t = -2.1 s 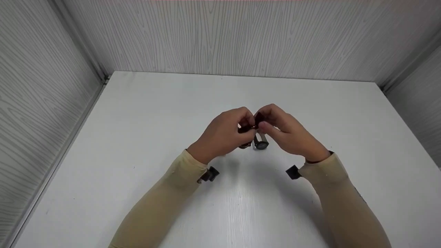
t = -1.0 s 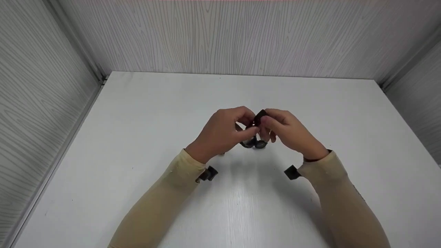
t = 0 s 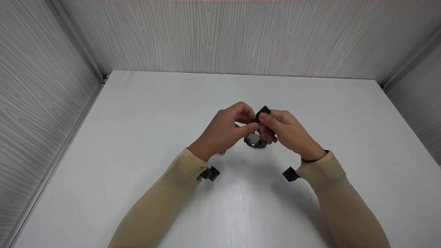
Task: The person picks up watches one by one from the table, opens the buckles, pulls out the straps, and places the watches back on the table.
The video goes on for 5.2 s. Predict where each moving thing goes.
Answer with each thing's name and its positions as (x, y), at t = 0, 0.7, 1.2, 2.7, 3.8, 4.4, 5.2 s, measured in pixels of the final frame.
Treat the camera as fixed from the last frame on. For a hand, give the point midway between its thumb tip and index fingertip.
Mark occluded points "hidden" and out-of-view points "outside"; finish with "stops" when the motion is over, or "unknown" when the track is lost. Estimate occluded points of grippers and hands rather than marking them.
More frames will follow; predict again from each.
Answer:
black watch with perforated strap: (252, 134) (248, 137) (247, 136) (251, 133) (247, 129) stops

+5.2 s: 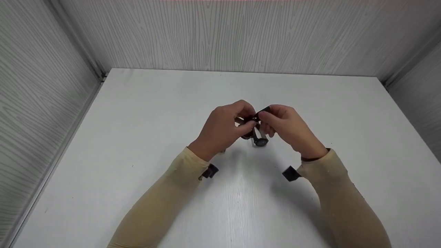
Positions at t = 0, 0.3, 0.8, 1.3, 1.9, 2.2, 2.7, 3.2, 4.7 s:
left hand: (251, 117) (252, 117) (249, 121) (250, 117) (246, 118) (251, 115) (252, 112) (251, 112) (236, 96)

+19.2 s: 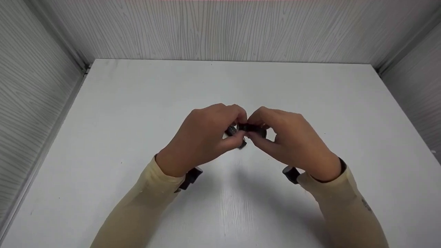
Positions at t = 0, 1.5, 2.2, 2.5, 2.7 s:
left hand: (237, 124) (237, 119) (240, 114) stops
right hand: (245, 129) (241, 124) (243, 119) stops

